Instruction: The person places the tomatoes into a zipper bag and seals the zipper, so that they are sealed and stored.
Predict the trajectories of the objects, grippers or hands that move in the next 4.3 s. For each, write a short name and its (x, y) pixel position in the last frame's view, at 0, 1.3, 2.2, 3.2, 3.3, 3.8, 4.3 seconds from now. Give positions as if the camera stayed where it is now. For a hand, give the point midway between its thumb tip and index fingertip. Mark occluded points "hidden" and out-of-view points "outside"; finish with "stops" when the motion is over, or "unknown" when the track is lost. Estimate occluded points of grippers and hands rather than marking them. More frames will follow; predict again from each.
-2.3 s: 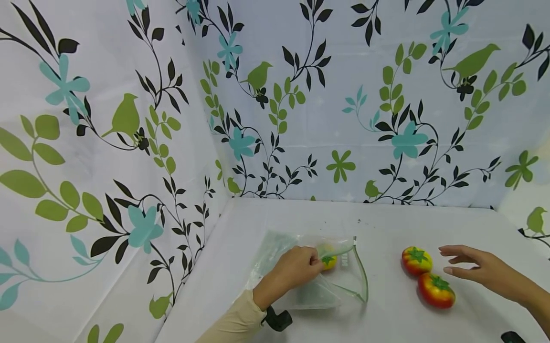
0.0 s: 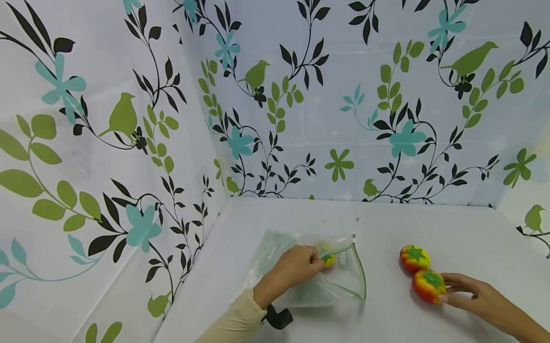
red and yellow tomato: (429, 286) (365, 274) (344, 272) (332, 266) (330, 267) (321, 266) hidden
right hand: (432, 282) (366, 272) (345, 274) (329, 270) (329, 270) (324, 275) (315, 275)

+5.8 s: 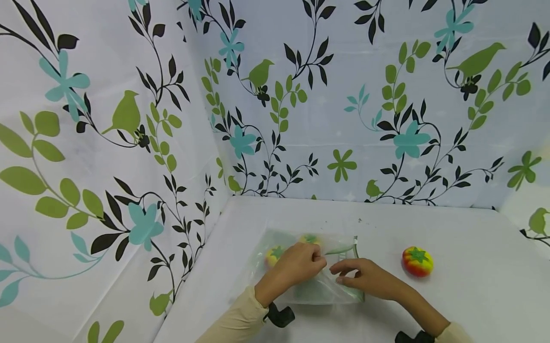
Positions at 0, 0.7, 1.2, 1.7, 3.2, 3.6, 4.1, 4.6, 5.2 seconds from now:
red and yellow tomato: (418, 262) (418, 262) (418, 262) (418, 262) (418, 262) (414, 259) (400, 257) (381, 261) (358, 268)
right hand: (329, 274) (397, 245) (418, 253) (420, 261) (420, 262) (415, 260) (402, 257) (381, 261) (359, 267)

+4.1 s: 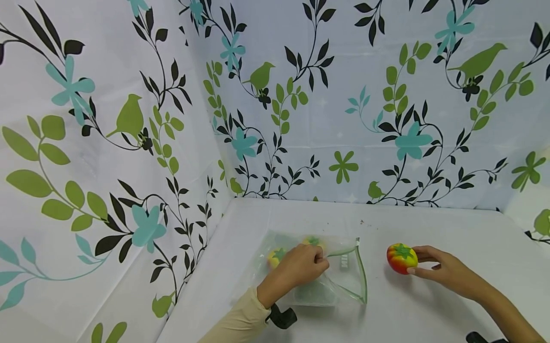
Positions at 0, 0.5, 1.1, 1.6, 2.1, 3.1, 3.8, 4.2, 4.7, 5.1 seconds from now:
red and yellow tomato: (402, 258) (383, 262) (360, 269) (345, 273) (338, 272) (332, 265) hidden hidden (314, 252) (314, 252)
right hand: (404, 259) (383, 263) (360, 268) (345, 273) (336, 276) (331, 273) (322, 265) (321, 265) (351, 272) (368, 305)

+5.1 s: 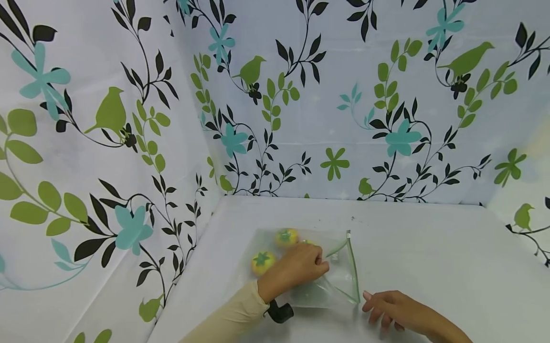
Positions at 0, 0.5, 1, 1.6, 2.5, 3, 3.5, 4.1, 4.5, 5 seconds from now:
clear zipper bag with green seal: (300, 269) (301, 271) (301, 273) (304, 274) (307, 284) (309, 290) (314, 295) (320, 299) stops
red and yellow tomato: hidden hidden (293, 273) (297, 270) (304, 280) (316, 293) (322, 299) (328, 306) stops
red and yellow tomato: (308, 250) (308, 251) (309, 253) (312, 252) (309, 257) (306, 266) (303, 276) (301, 288) stops
red and yellow tomato: (287, 238) (287, 238) hidden hidden (284, 256) (281, 276) (281, 294) (285, 317) stops
red and yellow tomato: (263, 262) (263, 262) hidden hidden (277, 287) (294, 316) (308, 329) (325, 334) stops
left hand: (314, 265) (321, 262) (327, 232) (332, 232) (316, 233) (298, 238) (288, 246) (280, 258) (275, 251) (272, 249)
right hand: (360, 302) (343, 325) (331, 319) (339, 318) (358, 298) (367, 280) (365, 271) (358, 263) (355, 256) (358, 255)

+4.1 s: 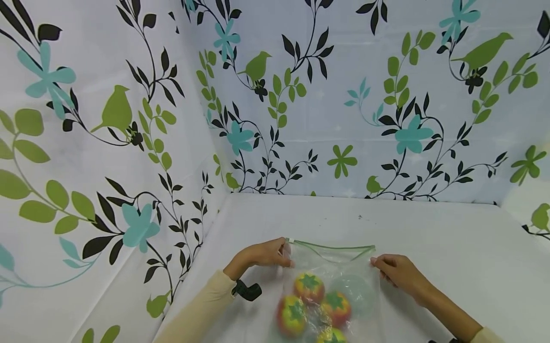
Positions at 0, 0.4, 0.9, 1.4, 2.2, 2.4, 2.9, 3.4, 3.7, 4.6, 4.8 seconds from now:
left hand: (286, 257) (281, 249) (278, 248) (276, 248) stops
right hand: (365, 263) (363, 256) (366, 255) (367, 254) (361, 248) (360, 247) (349, 243) (322, 243) (304, 242) (276, 244) (276, 244)

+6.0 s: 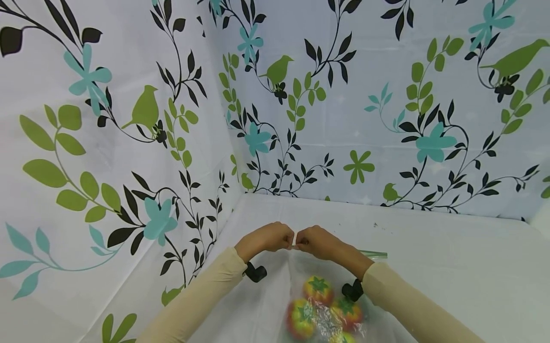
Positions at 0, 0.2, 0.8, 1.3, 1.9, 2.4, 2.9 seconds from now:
right hand: (291, 248) (296, 247) (303, 248) (314, 251) (328, 250) (338, 251) (350, 250)

